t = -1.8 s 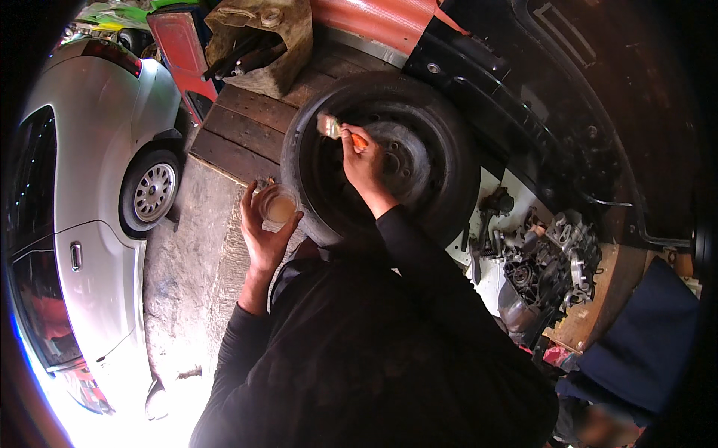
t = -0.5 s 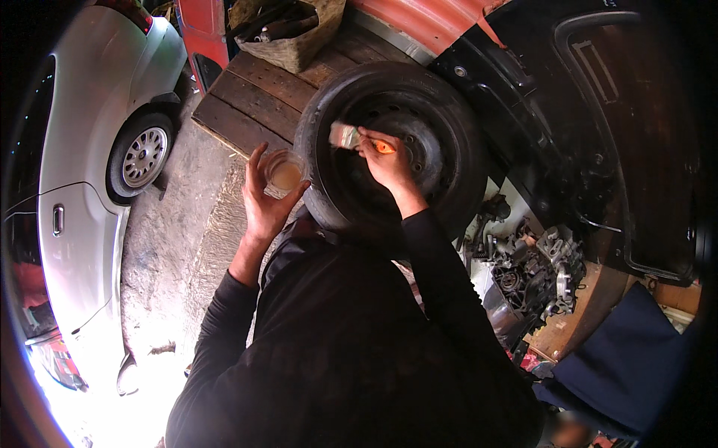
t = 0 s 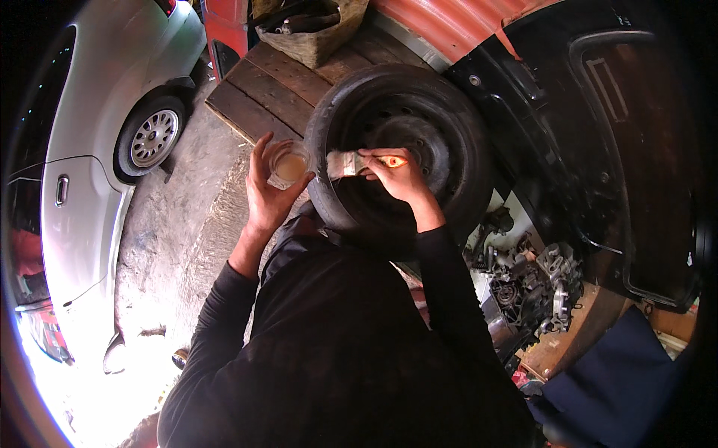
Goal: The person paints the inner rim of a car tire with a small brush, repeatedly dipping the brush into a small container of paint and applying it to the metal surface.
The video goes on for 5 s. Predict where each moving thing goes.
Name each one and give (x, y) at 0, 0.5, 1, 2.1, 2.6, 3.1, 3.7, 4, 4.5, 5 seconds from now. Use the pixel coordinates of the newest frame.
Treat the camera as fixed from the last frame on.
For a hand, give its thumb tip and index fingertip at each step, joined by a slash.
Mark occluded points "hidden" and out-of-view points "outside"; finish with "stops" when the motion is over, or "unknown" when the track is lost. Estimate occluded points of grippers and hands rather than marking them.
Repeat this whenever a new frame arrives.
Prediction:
small paintbrush with orange handle: (361, 164) (348, 159) (357, 143) (361, 147) (358, 142) (364, 125) (366, 134) (353, 141) (352, 142) (344, 149)
right hand: (365, 157)/(358, 153) (351, 155)/(347, 148) (354, 147)/(353, 136) (361, 147)/(358, 140) (359, 141)/(357, 135) (370, 121)/(370, 112) (366, 131)/(363, 126) (352, 141)/(349, 137) (348, 147)/(345, 140) (344, 149)/(341, 140)

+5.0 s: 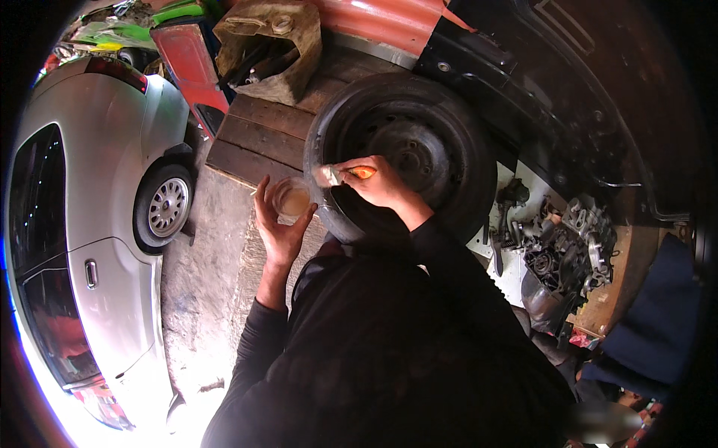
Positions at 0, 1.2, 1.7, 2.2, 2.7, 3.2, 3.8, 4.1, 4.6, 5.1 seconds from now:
small paintbrush with orange handle: (342, 174) (340, 153) (335, 164) (340, 153) (342, 143) (343, 143) (328, 165) (381, 133) (367, 146) (369, 192)
right hand: (342, 173)/(337, 166) (338, 159)/(336, 155) (332, 164)/(331, 161) (335, 161)/(335, 156) (337, 143)/(338, 140) (339, 136)/(339, 136) (326, 163)/(325, 158) (376, 129)/(375, 130) (362, 145)/(364, 147) (364, 189)/(366, 189)

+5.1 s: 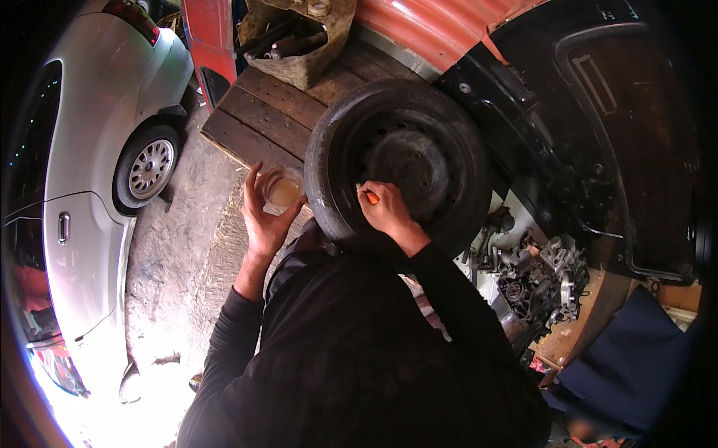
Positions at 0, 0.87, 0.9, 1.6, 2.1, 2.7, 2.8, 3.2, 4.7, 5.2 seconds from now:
small paintbrush with orange handle: (366, 194) (357, 181) (352, 185) (340, 174) (328, 143) (340, 133) (336, 151) (339, 197) (322, 166) (327, 133)
small clear plastic cup: (282, 190) (288, 193) (287, 193) (283, 193) (277, 194) (278, 189) (278, 188) (277, 184) (266, 190) (270, 191)
right hand: (362, 190)/(363, 191) (361, 180)/(359, 176) (358, 181)/(356, 177) (339, 168)/(339, 168) (328, 139)/(328, 138) (337, 136)/(338, 133) (336, 157)/(332, 153) (342, 203)/(334, 195) (315, 162)/(315, 156) (320, 127)/(329, 122)

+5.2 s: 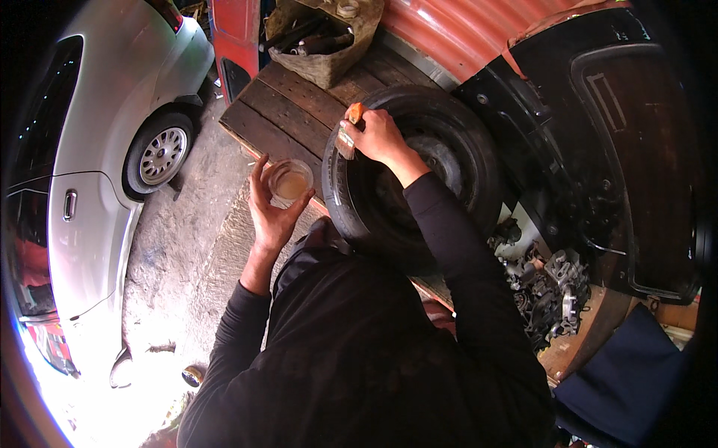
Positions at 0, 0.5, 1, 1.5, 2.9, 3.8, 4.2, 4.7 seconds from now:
small paintbrush with orange handle: (349, 132) (351, 125) (379, 105) (365, 125) (365, 126) (381, 105) (359, 109) (417, 92)
small clear plastic cup: (289, 183) (291, 180) (287, 181) (294, 177) hidden (303, 175) (295, 168) (294, 178)
right hand: (343, 125)/(351, 122) (346, 115)/(358, 115) (379, 93)/(383, 97) (366, 110)/(368, 113) (367, 114)/(369, 117) (380, 93)/(389, 103) (358, 91)/(369, 103) (420, 80)/(421, 92)

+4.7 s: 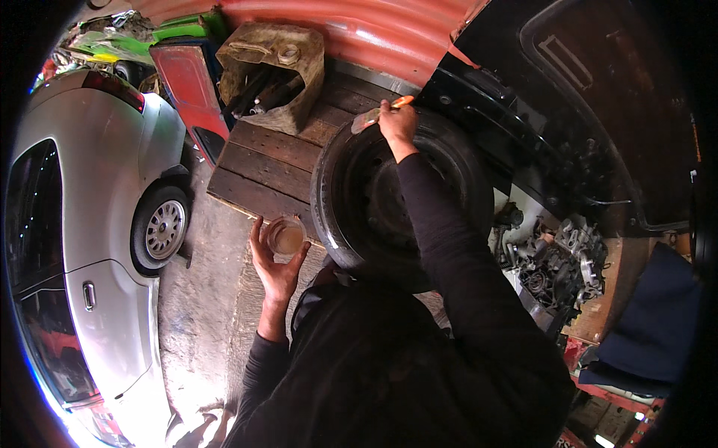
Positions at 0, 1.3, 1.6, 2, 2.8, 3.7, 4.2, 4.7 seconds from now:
small paintbrush with orange handle: (379, 113) (405, 120) (341, 154) (379, 125) (377, 127) (393, 118) (368, 122) (400, 108)
small clear plastic cup: (286, 236) (308, 246) (314, 244) (313, 249) (324, 246) (338, 238) stops
left hand: (308, 244)/(261, 214) (332, 254)/(286, 222) (337, 254)/(291, 219) (335, 257)/(290, 225) (345, 255)/(298, 220) (357, 249)/(317, 211) (358, 252)/(318, 214) (355, 253)/(313, 216)
right hand: (378, 100)/(384, 112) (406, 113)/(406, 114) (349, 142)/(347, 145) (382, 120)/(380, 120) (383, 119)/(382, 122) (392, 114)/(392, 113) (371, 115)/(372, 118) (404, 97)/(408, 105)

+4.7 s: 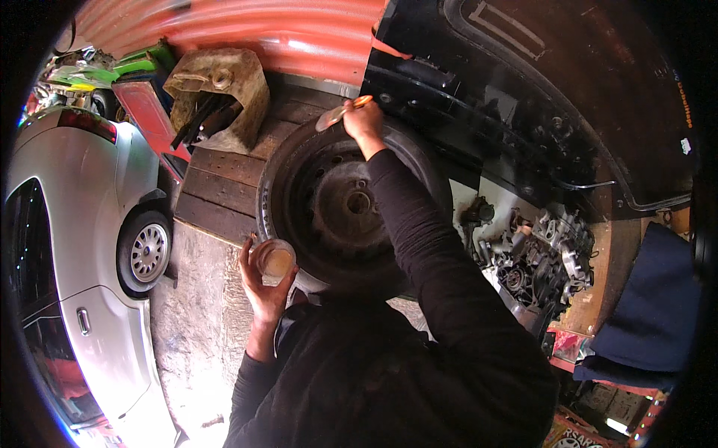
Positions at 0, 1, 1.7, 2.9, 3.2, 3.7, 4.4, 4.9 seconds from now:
small paintbrush with orange handle: (342, 112) (299, 157) (403, 137) (305, 161) (359, 129) (300, 170) (304, 150) (289, 202)
small clear plastic cup: (275, 259) (275, 258) (281, 257) (269, 269) stops
left hand: (296, 267)/(250, 235) (297, 267)/(251, 235) (300, 268)/(257, 234) (289, 276)/(241, 247) (289, 280)/(239, 251) (292, 278)/(244, 247) (287, 278)/(235, 249) (291, 276)/(240, 244)
right hand: (345, 100)/(351, 107) (299, 152)/(299, 151) (403, 135)/(404, 132) (308, 157)/(308, 155) (358, 127)/(360, 123) (301, 179)/(298, 172) (304, 145)/(305, 144) (290, 206)/(290, 200)

